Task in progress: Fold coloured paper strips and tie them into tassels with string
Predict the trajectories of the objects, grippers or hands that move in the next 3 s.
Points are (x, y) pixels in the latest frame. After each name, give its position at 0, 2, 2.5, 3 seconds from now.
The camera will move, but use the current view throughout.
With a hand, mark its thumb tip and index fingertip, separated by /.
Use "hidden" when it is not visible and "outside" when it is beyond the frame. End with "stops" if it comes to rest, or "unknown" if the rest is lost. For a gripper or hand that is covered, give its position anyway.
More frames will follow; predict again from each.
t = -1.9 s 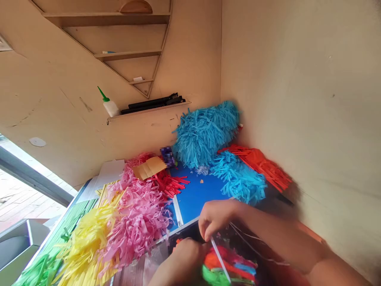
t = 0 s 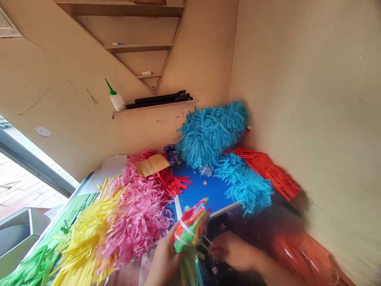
multicoloured paper tassel: (190, 237) (221, 271) (191, 211) (218, 201)
white string: (192, 234) (201, 251) (190, 216) (210, 193)
left hand: (183, 245)/(188, 220) (197, 259)/(211, 250) (185, 226)/(181, 210) (202, 252)/(198, 229)
right hand: (212, 260)/(214, 268) (200, 231)/(201, 238) (195, 216)/(188, 209) (208, 182)/(206, 174)

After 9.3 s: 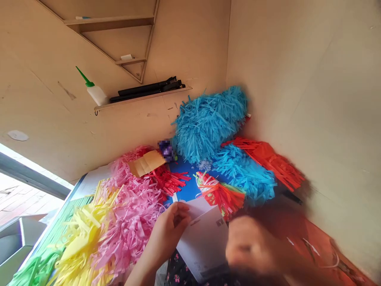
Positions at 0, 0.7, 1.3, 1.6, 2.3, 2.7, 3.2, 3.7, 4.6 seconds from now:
white printed paper sheet: (204, 242) (203, 243) (199, 255) (198, 256) (198, 255) (189, 252) (188, 259) (188, 263) (187, 266)
left hand: (189, 217)/(190, 214) (189, 230)/(188, 227) (192, 235)/(189, 232) (189, 232)/(190, 232) (185, 234)/(188, 231) (186, 234)/(187, 231) (189, 240)/(193, 232) unknown
right hand: (225, 256)/(226, 256) (213, 224)/(209, 209) (193, 232)/(199, 235) (191, 232)/(195, 232) (191, 232)/(193, 231) (202, 284)/outside (196, 252)/(198, 253) (195, 262)/(202, 266) (193, 259)/(198, 262)

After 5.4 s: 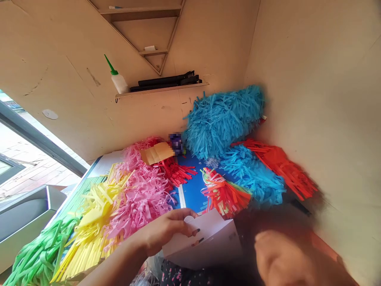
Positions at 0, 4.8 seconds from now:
white printed paper sheet: (205, 240) (199, 233)
left hand: (192, 233)/(196, 221) (185, 251)/(195, 239)
right hand: (259, 283)/outside (203, 254)/(203, 232)

